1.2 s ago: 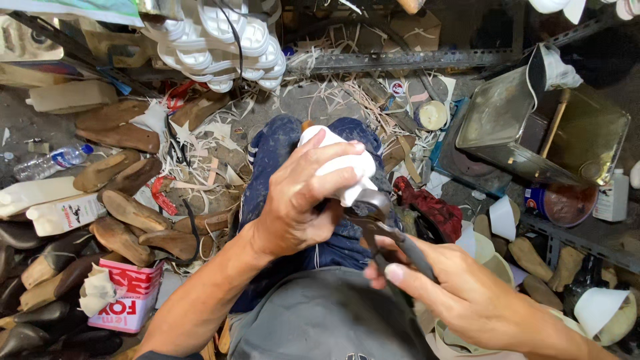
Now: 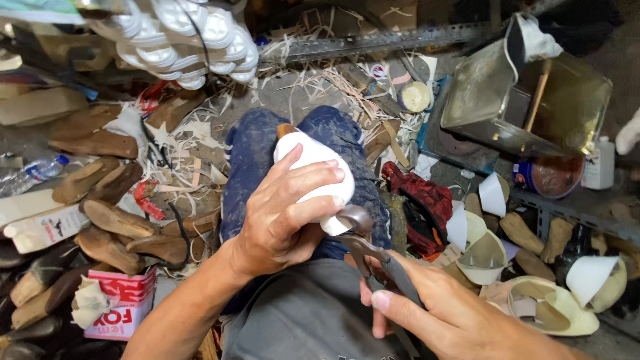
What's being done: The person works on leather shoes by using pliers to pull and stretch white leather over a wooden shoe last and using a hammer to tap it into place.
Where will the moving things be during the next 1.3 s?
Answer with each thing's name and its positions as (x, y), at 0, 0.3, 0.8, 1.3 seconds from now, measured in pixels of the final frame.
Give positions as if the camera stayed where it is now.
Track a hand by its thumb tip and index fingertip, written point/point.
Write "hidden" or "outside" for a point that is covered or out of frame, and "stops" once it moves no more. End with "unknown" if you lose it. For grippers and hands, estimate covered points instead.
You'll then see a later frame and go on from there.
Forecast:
wooden shoe last with white leather upper: (315, 175) (298, 169) (286, 169) (284, 180)
metal lasting pliers with dark handles: (370, 252) (350, 242) (333, 241) (330, 242)
left hand: (324, 216)/(334, 210) (305, 204)/(298, 169) (287, 218)/(293, 174) (286, 229)/(293, 189)
right hand: (376, 298)/(362, 299) (350, 279)/(326, 251) (339, 264)/(331, 240) (348, 269)/(331, 231)

